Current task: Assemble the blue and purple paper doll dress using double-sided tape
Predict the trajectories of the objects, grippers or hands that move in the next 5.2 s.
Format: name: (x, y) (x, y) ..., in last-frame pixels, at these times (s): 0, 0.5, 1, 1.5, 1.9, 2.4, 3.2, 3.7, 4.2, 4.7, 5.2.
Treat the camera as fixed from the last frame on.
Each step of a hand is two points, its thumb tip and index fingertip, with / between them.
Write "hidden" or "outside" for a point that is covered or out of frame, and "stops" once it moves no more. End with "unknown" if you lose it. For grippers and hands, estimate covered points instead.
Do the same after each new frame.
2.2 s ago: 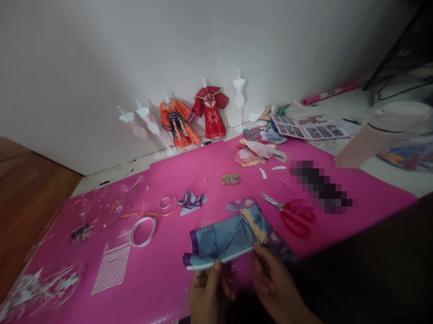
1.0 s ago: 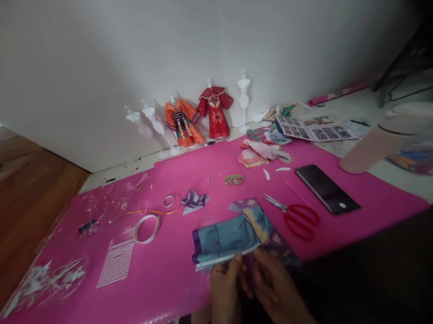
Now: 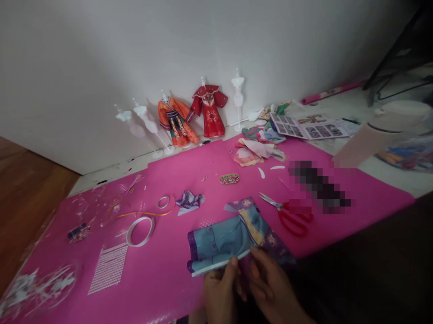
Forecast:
left hand: (237, 256)/(238, 290) (237, 256)/(236, 289) (238, 258)/(242, 291) (231, 261)/(238, 283) (228, 264)/(235, 280) (216, 267)/(224, 278) (206, 265)/(215, 278) (195, 268)/(198, 294) (190, 265)/(193, 293) (198, 265)/(200, 286) (197, 267)/(198, 289)
right hand: (252, 249)/(255, 271) (255, 248)/(258, 267) (246, 255)/(249, 279) (239, 261)/(242, 276) (236, 264)/(240, 281) (239, 262)/(245, 278) (240, 259)/(251, 280) (242, 254)/(248, 268) (247, 248)/(251, 266) (256, 242)/(260, 258) (256, 239)/(263, 258)

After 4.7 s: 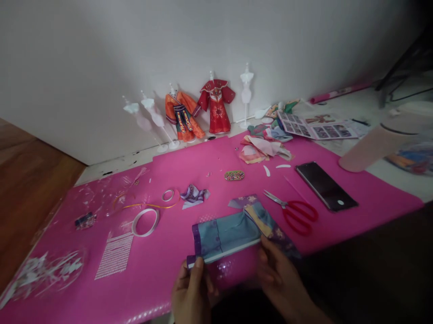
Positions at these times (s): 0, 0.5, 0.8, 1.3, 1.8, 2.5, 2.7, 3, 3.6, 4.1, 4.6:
left hand: (204, 256)/(204, 277) (203, 258)/(202, 279) (201, 256)/(200, 279) (200, 256)/(201, 279) (206, 260)/(207, 275) (210, 261)/(214, 272) (218, 261)/(218, 272) (223, 262)/(224, 267) (230, 263)/(231, 275) (223, 262)/(231, 279) (224, 266)/(229, 282)
right hand: (261, 237)/(264, 253) (261, 234)/(267, 253) (263, 235)/(264, 251) (260, 238)/(259, 253) (244, 249)/(248, 268) (237, 254)/(242, 275) (236, 254)/(242, 277) (237, 255)/(244, 279) (236, 260)/(241, 278) (236, 260)/(246, 281) (235, 262)/(245, 281)

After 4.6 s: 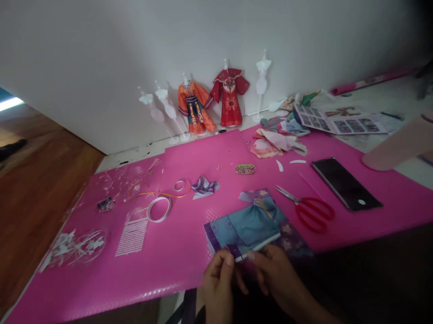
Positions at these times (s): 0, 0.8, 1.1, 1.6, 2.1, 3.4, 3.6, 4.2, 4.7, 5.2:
left hand: (234, 253)/(238, 269) (239, 257)/(238, 266) (232, 255)/(232, 270) (214, 258)/(212, 275) (205, 257)/(205, 274) (227, 253)/(229, 268) (236, 260)/(237, 276) (233, 260)/(232, 275) (235, 260)/(235, 277) (238, 263)/(236, 278)
right hand: (244, 251)/(254, 270) (248, 251)/(252, 269) (251, 247)/(255, 266) (251, 243)/(258, 262) (259, 239)/(264, 257) (257, 258)/(255, 266) (240, 260)/(242, 273) (242, 254)/(247, 269) (238, 255)/(245, 268) (237, 257)/(244, 269)

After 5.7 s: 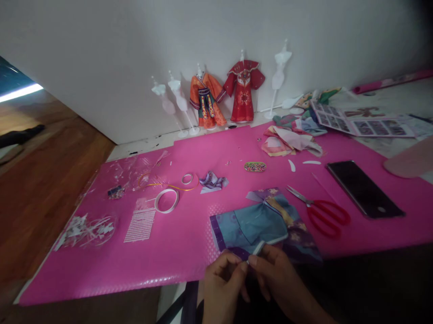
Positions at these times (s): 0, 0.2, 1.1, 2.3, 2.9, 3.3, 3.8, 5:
left hand: (246, 261)/(244, 274) (251, 265)/(245, 276) (248, 263)/(245, 276) (255, 268)/(246, 278) (252, 271)/(249, 280) (252, 272)/(249, 282) (251, 271)/(247, 281) (247, 264)/(242, 279)
right hand: (246, 255)/(250, 266) (245, 256)/(249, 265) (247, 259)/(248, 265) (249, 262)/(250, 269) (249, 264)/(250, 269) (248, 266)/(251, 270) (248, 266)/(250, 270) (250, 259)/(250, 268)

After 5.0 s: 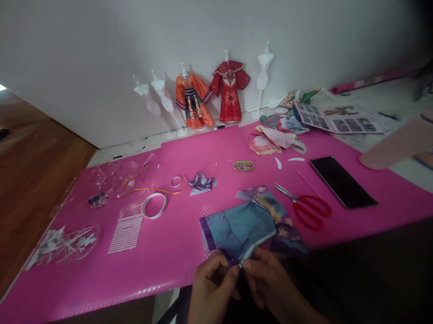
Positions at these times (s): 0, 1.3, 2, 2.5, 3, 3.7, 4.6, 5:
right hand: (239, 259)/(240, 269) (261, 235)/(266, 255) (270, 227)/(272, 248) (279, 222)/(278, 234) (237, 266)/(233, 272) (236, 260)/(241, 272) (235, 260)/(240, 271) (238, 261)/(237, 266)

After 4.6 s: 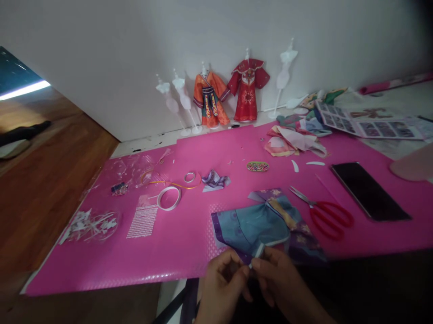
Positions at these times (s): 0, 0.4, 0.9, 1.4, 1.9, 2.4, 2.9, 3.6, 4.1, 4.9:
left hand: (251, 266)/(244, 275) (248, 262)/(244, 271) (256, 268)/(247, 276) (252, 273)/(247, 279) (252, 274)/(247, 280) (259, 272)/(249, 281) (260, 272)/(248, 282) (258, 273)/(249, 283) (258, 271)/(249, 283) (258, 275)/(250, 283)
right hand: (247, 258)/(251, 269) (251, 259)/(248, 264) (251, 264)/(249, 271) (252, 267)/(250, 272) (250, 268)/(249, 273) (250, 267)/(248, 273) (250, 266)/(249, 272) (249, 269)/(249, 274) stops

